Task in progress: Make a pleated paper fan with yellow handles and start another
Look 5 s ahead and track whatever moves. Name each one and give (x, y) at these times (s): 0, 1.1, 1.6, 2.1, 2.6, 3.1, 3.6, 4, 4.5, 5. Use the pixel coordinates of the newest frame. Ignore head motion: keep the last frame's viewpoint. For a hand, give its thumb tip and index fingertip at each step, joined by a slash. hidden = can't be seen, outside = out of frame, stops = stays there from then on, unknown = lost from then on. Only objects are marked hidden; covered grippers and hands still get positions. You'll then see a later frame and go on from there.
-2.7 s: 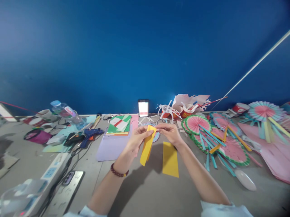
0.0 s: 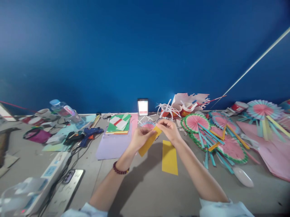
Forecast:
yellow paper strip: (150, 142) (151, 140) (151, 140) (152, 140) (154, 136) (154, 136) (154, 135) (154, 135) (156, 134) (158, 132)
right hand: (156, 124)/(158, 127) (157, 123)/(157, 125) (157, 123)/(157, 125) (154, 129)/(156, 132) (158, 125)/(160, 128) (156, 125)/(159, 128) (157, 125)/(157, 126) (153, 130)/(153, 130) (154, 127)/(157, 127) (156, 125)/(159, 126)

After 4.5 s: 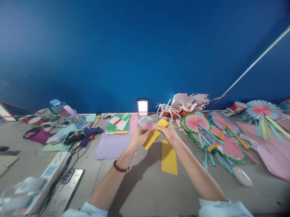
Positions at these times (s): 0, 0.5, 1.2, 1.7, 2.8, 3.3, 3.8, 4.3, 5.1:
yellow paper strip: (155, 134) (157, 132) (156, 131) (156, 131) (162, 127) (162, 127) (161, 125) (154, 127) (146, 141)
left hand: (156, 129)/(155, 134) (156, 130)/(154, 136) (156, 131)/(153, 134) (157, 132)/(153, 135) (155, 130)/(153, 135) (156, 132)/(153, 134) (151, 130)/(152, 128) (149, 129)/(148, 124) (146, 129)/(155, 135)
right hand: (154, 127)/(157, 127) (156, 125)/(158, 126) (155, 125)/(157, 127) (155, 125)/(157, 127) (158, 123)/(161, 123) (158, 123)/(161, 123) (160, 121)/(161, 121) (159, 124)/(156, 123) (160, 135)/(153, 133)

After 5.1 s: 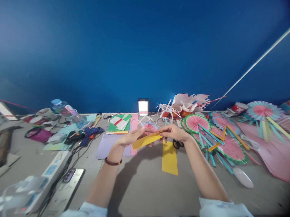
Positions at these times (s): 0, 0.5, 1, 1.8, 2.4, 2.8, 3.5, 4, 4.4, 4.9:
yellow paper strip: (147, 140) (149, 134) (148, 131) (150, 128) (150, 129) (151, 129) (146, 137) stops
left hand: (146, 129)/(155, 135) (149, 127)/(153, 142) (152, 131)/(155, 130) (153, 130)/(153, 130) (155, 132)/(155, 132) (155, 129)/(154, 129) (153, 128)/(152, 128) (154, 128)/(153, 129) (153, 128)/(153, 129) (154, 127)/(151, 127)
right hand: (160, 135)/(154, 133) (163, 124)/(160, 123) (162, 123)/(161, 123) (160, 124)/(162, 126) (157, 126)/(155, 126) (156, 127)/(154, 127) (154, 128)/(153, 125) (155, 128)/(153, 125) (156, 127)/(154, 126) (156, 126)/(155, 127)

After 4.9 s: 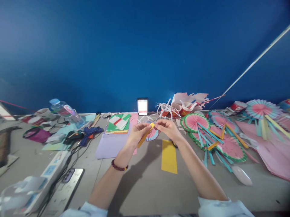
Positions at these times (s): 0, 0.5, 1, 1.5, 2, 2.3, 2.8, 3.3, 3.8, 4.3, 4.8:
yellow paper strip: (145, 136) (147, 130) (145, 137) (147, 133) (148, 137) (148, 137) (148, 136) (147, 137) (150, 137) stops
left hand: (153, 127)/(151, 126) (154, 126)/(151, 127) (153, 126)/(152, 129) (155, 127)/(153, 131) (156, 129)/(155, 132) (157, 130)/(156, 134) (157, 131)/(155, 133) (155, 130)/(153, 133) (156, 131)/(156, 134) stops

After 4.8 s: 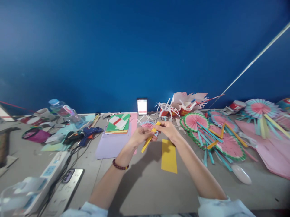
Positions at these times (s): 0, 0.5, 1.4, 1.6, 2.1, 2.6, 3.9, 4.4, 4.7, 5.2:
yellow paper strip: (151, 137) (152, 134) (153, 133) (153, 132) (154, 131) (156, 130) (158, 130) (159, 127) (159, 128) (161, 126)
left hand: (156, 132)/(156, 134) (157, 131)/(156, 134) (157, 132)/(156, 135) (157, 132)/(156, 134) (157, 130)/(156, 134) (157, 130)/(157, 135) (158, 134)/(161, 136) (159, 133)/(158, 139) (158, 137)/(159, 138) (157, 142)/(161, 133)
right hand: (153, 126)/(155, 130) (153, 127)/(154, 129) (154, 125)/(157, 128) (154, 126)/(155, 128) (153, 126)/(155, 128) (155, 125)/(157, 128) (154, 128)/(156, 130) (156, 126)/(158, 127) stops

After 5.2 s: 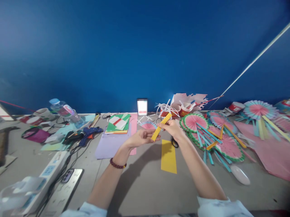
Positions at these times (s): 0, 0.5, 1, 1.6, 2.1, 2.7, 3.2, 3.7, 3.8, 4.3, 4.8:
yellow paper strip: (161, 126) (162, 125) (161, 125) (156, 123) (152, 127) (148, 128) (148, 129) (150, 127) (150, 127) (152, 133) (150, 131)
left hand: (157, 142)/(161, 133) (157, 134)/(157, 137) (158, 135)/(158, 136) (149, 126)/(149, 128) (150, 129)/(150, 126) (147, 128)/(148, 126) (146, 132)/(148, 129) (147, 129)/(149, 126) (147, 129)/(149, 127) (154, 134)/(153, 139) (154, 132)/(154, 136)
right hand: (157, 124)/(159, 126) (158, 123)/(160, 126) (157, 122)/(160, 125) (161, 122)/(160, 121) (157, 126)/(156, 124) (162, 128)/(158, 126) (165, 129)/(161, 129) (162, 126)/(159, 123) (161, 126)/(159, 124) (157, 132)/(155, 128) (158, 125)/(157, 126)

